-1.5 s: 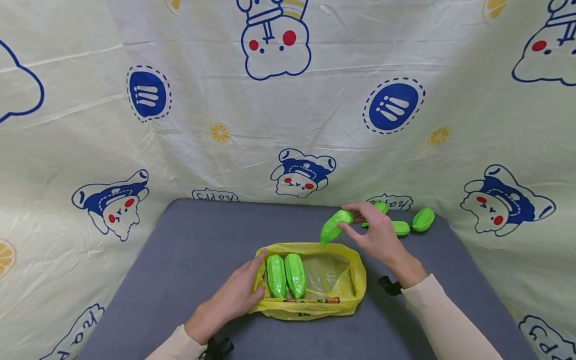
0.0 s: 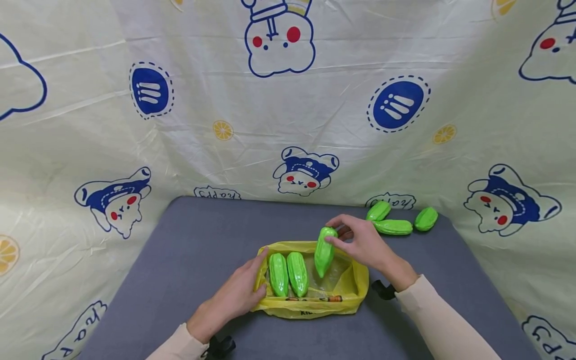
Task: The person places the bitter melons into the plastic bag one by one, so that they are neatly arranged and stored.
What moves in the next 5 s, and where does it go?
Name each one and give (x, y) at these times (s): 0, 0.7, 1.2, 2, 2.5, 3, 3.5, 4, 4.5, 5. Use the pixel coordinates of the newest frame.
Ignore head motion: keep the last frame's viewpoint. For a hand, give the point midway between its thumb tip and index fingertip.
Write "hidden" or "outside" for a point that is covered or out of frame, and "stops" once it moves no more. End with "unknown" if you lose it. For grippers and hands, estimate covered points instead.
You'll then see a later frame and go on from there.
green bitter melon: (325, 251) (323, 260) (320, 264) (318, 270) stops
right hand: (335, 233) (331, 241) (328, 244) (324, 249) (323, 251) (322, 254) (322, 255) (324, 253) (326, 252) (331, 249)

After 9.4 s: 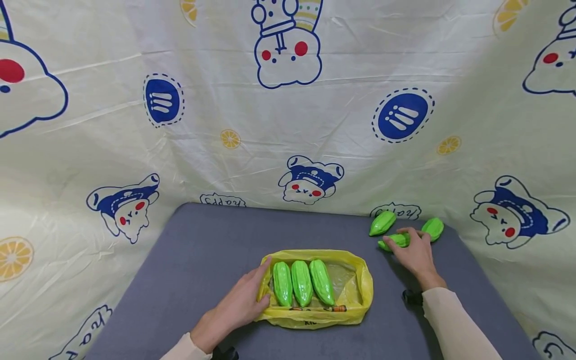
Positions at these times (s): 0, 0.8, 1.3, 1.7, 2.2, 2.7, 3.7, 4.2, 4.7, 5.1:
green bitter melon: (396, 242) (398, 243) (397, 243) (397, 244) (396, 244) (395, 241) (392, 242) (389, 245) (386, 245) (383, 245)
right hand: (400, 234) (401, 235) (400, 235) (400, 237) (401, 235) (400, 234) (396, 234) (393, 237) (390, 237) (388, 236)

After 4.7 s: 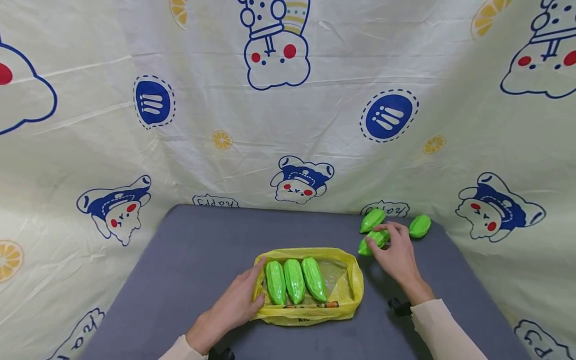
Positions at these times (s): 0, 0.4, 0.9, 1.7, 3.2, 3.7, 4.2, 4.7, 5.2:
green bitter melon: (374, 241) (372, 241) (368, 240) (364, 239) (348, 249) (343, 254) (340, 261) (338, 267) (335, 271)
right hand: (380, 234) (377, 233) (374, 231) (370, 229) (354, 237) (350, 241) (346, 248) (343, 253) (339, 257)

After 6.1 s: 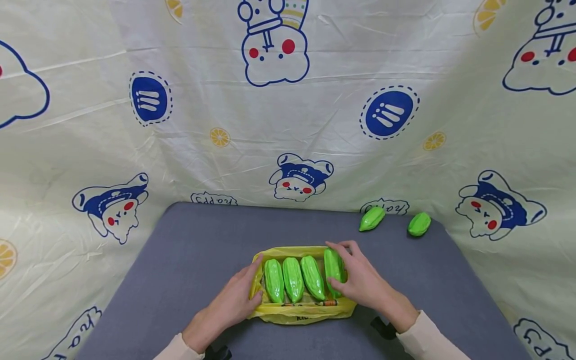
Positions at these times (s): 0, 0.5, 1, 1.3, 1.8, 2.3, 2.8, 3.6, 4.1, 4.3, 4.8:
right hand: (336, 259) (336, 258) (342, 254) (346, 252) (350, 245) (356, 231) (368, 218) (377, 211) stops

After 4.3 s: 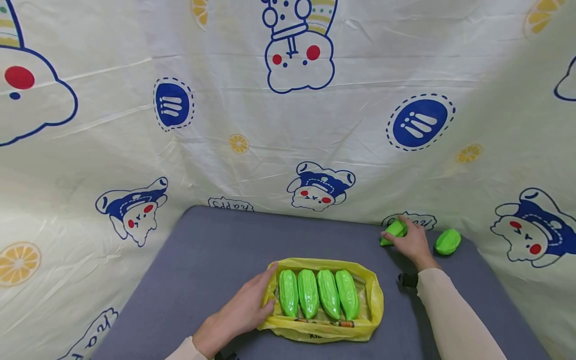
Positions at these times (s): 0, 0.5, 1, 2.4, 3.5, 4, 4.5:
green bitter melon: (394, 231) (394, 233) (396, 236) (395, 249) (386, 250) (381, 249) (370, 254)
right hand: (400, 223) (400, 225) (401, 227) (400, 239) (388, 240) (382, 237) (372, 240)

